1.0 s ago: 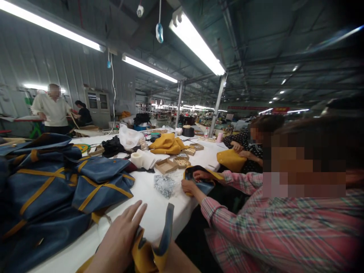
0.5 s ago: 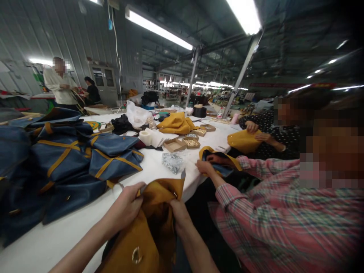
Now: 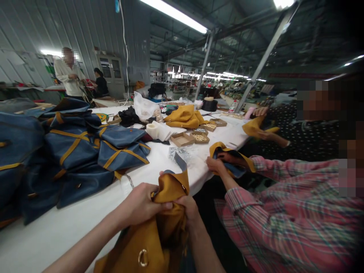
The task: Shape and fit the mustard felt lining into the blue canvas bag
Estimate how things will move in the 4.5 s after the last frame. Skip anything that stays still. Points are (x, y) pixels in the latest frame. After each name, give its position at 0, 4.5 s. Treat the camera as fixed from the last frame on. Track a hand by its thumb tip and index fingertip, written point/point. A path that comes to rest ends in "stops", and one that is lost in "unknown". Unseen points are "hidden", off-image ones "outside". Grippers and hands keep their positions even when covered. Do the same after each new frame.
blue bag with mustard lining: (156, 227) (149, 223)
left hand: (169, 204)/(161, 202) (129, 179)/(139, 184)
right hand: (174, 198)/(166, 185) (170, 228)/(165, 212)

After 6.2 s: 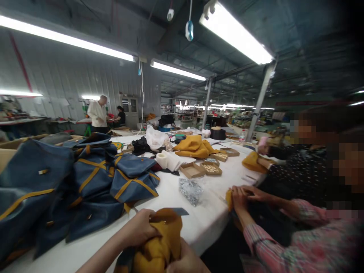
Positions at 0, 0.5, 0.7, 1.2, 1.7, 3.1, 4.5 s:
blue bag with mustard lining: (156, 243) (171, 233) (175, 237) outside outside (181, 260) outside
left hand: (161, 235)/(162, 228) (158, 238)/(149, 242) (162, 243)/(152, 245) (156, 234)/(159, 234) (155, 239)/(150, 243) unknown

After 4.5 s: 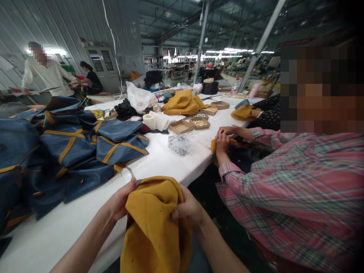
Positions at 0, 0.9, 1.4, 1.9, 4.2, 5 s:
blue bag with mustard lining: (155, 224) (150, 218) (165, 214) (157, 201) (167, 181) (146, 194)
left hand: (139, 179)/(149, 188) (134, 177)/(146, 185) (156, 189)/(155, 201) (148, 168)/(156, 173) (147, 184)/(153, 187) (123, 154)/(137, 160)
right hand: (176, 220)/(157, 188) (169, 228)/(149, 186) unknown

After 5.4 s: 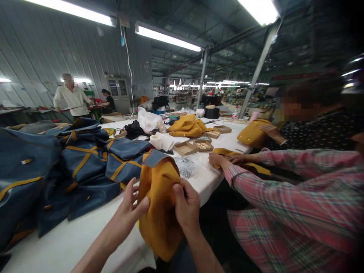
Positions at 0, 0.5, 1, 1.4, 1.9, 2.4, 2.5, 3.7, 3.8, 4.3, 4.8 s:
blue bag with mustard lining: (160, 203) (156, 216) (148, 220) (145, 226) (140, 222) (141, 217) (143, 220) (153, 219) (153, 219) (155, 223) (155, 219)
left hand: (147, 191)/(138, 175) (134, 172)/(140, 175) (124, 210)/(144, 212) (141, 197)/(142, 190) (146, 190)/(154, 181) (157, 180)/(161, 171) (158, 180)/(158, 167) (157, 239)/(161, 195) (158, 238)/(160, 195) (159, 235)/(158, 190) (169, 240)/(164, 189)
right hand: (177, 183)/(178, 195) (189, 181)/(179, 183) (172, 191)/(175, 203) (156, 205)/(156, 209) (166, 184)/(172, 167) (144, 220)/(146, 196) (149, 214)/(151, 195) (161, 204)/(154, 201) (160, 204)/(154, 201) (161, 203)/(160, 199) (168, 201)/(154, 202)

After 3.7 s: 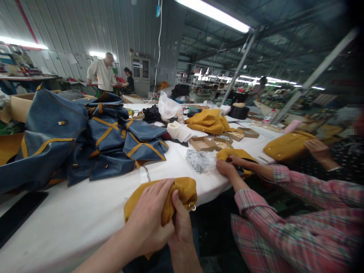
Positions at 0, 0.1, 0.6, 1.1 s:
left hand: (166, 219)/(175, 181) (167, 218)/(175, 181) (167, 216)/(172, 176) (178, 223)/(179, 177)
right hand: (174, 189)/(166, 185) (173, 189)/(165, 185) (174, 189)/(171, 184) (182, 189)/(166, 186)

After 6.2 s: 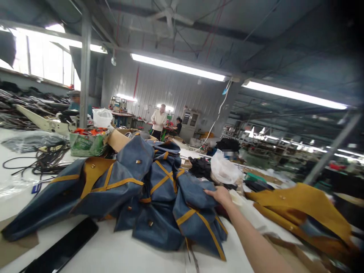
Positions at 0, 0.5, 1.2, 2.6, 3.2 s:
blue bag with mustard lining: (197, 192) (223, 210) outside outside outside
right hand: (208, 191)/(213, 194) (228, 222)/(223, 205) outside outside outside

